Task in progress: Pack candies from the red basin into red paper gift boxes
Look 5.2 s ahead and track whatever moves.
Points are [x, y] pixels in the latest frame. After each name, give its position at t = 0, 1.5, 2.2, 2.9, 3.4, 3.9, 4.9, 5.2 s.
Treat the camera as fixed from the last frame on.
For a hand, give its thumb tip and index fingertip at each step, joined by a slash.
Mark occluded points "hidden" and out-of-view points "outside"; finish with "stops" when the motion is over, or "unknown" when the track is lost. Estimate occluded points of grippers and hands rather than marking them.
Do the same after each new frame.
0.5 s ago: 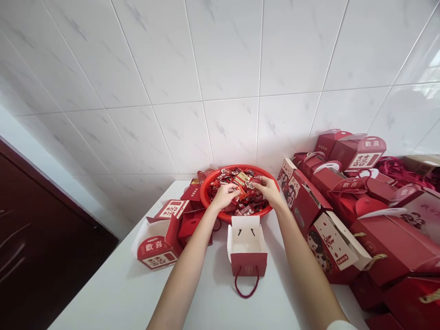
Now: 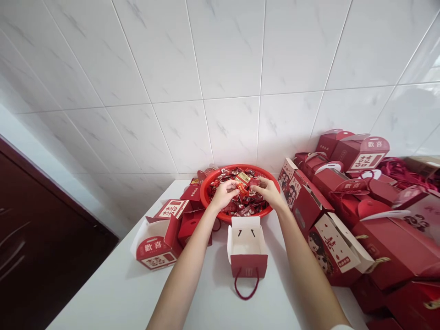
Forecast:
left hand: [240, 191]/[240, 185] [242, 210]/[245, 205] [242, 193]/[241, 181] [238, 192]/[241, 190] [233, 194]/[238, 181] [241, 192]/[240, 182] [240, 207]/[236, 210] [237, 192]/[240, 199]
right hand: [249, 186]/[252, 186] [251, 185]/[257, 186] [250, 181]/[251, 182] [243, 193]/[245, 186] [242, 191]/[244, 185] [242, 193]/[244, 186] [249, 180]/[255, 183] [251, 176]/[253, 182]

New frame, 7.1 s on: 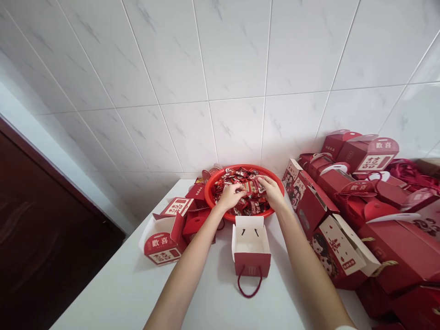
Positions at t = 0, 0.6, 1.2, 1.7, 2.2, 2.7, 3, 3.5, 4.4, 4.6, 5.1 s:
left hand: [245, 192]/[246, 194] [244, 189]/[246, 190] [249, 206]/[252, 200] [242, 189]/[250, 185] [242, 182]/[249, 182] [246, 189]/[252, 185] [249, 191]/[251, 180] [249, 186]/[248, 192] [247, 207]/[256, 201] [247, 209]/[255, 204] [247, 203]/[252, 199]

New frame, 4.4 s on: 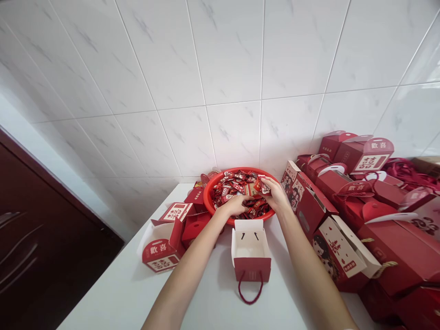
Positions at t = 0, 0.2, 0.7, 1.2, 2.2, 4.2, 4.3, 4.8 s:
left hand: [247, 210]/[255, 204] [247, 212]/[255, 207] [247, 206]/[252, 202] [243, 196]/[247, 186] [247, 215]/[253, 206] [252, 200]/[251, 195] [253, 194]/[249, 190] [251, 182]/[245, 180]

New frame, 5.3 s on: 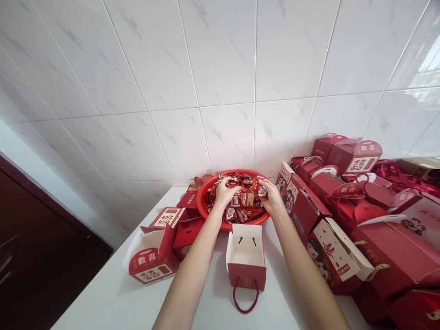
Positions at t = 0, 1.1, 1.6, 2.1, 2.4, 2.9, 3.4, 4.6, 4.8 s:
red gift box with cord handles: [246, 260] [246, 260] [246, 260] [246, 260] [246, 260] [246, 260] [246, 263] [254, 271] [253, 271]
handful of red wrapped candies: [261, 189] [262, 187] [262, 187] [259, 185] [247, 192] [243, 234] [243, 259] hidden hidden
left hand: [239, 187]/[233, 178] [245, 193]/[248, 198] [242, 188]/[244, 193] [249, 185]/[248, 189] [242, 203]/[239, 202] [233, 240]/[234, 243] [234, 272]/[243, 242] [244, 272]/[244, 271] [246, 276]/[245, 270]
right hand: [257, 181]/[259, 179] [259, 179]/[262, 179] [259, 179]/[262, 181] [260, 177]/[262, 178] [251, 183]/[250, 181] [242, 238]/[235, 244] [236, 231]/[235, 236] [267, 274]/[270, 244] [258, 275]/[256, 251]

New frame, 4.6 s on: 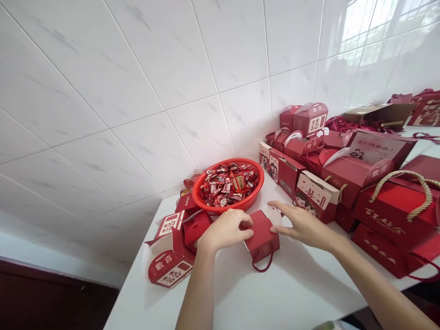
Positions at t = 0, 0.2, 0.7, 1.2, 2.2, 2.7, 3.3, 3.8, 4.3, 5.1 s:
red gift box with cord handles: [261, 236] [260, 236] [257, 235] [258, 236] [261, 235] [268, 228] [264, 233] [265, 234] [328, 144] [326, 117]
left hand: [251, 233]/[251, 233] [254, 236]/[252, 233] [241, 232]/[248, 214] [250, 224]/[257, 214] [257, 231]/[252, 208] [244, 209]/[245, 197] [259, 239]/[262, 218] [260, 239]/[258, 219] [220, 219]/[220, 198] [195, 221]/[198, 204]
right hand: [270, 227]/[265, 206] [263, 231]/[256, 215] [261, 237]/[255, 225] [262, 236]/[256, 223] [264, 255]/[265, 210] [271, 241]/[273, 202] [267, 247]/[263, 216] [267, 246]/[263, 217] [335, 147]/[328, 117] [315, 105]/[336, 104]

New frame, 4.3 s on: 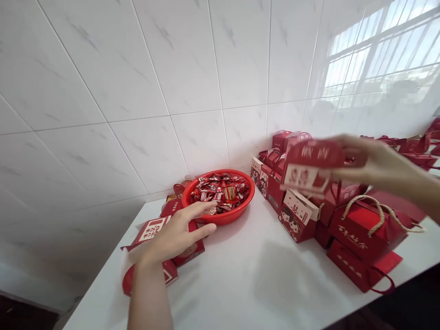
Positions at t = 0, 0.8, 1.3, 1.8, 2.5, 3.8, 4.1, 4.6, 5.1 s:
red gift box with cord handles: [313, 167] [312, 145] [307, 148] [301, 150] stops
red gift box with rounded flaps: [148, 275] [148, 275] [148, 275] [148, 275] [144, 280] [226, 245] [228, 246] [238, 246] [234, 247]
left hand: [215, 224]/[216, 205] [190, 225]/[192, 209] [191, 226]/[191, 211] [169, 226]/[166, 216] [164, 246]/[166, 230] [215, 218]/[224, 218] [210, 226]/[219, 230] [223, 257]/[225, 229] [218, 249]/[224, 226]
right hand: [318, 170]/[313, 146] [304, 135]/[320, 137] unknown

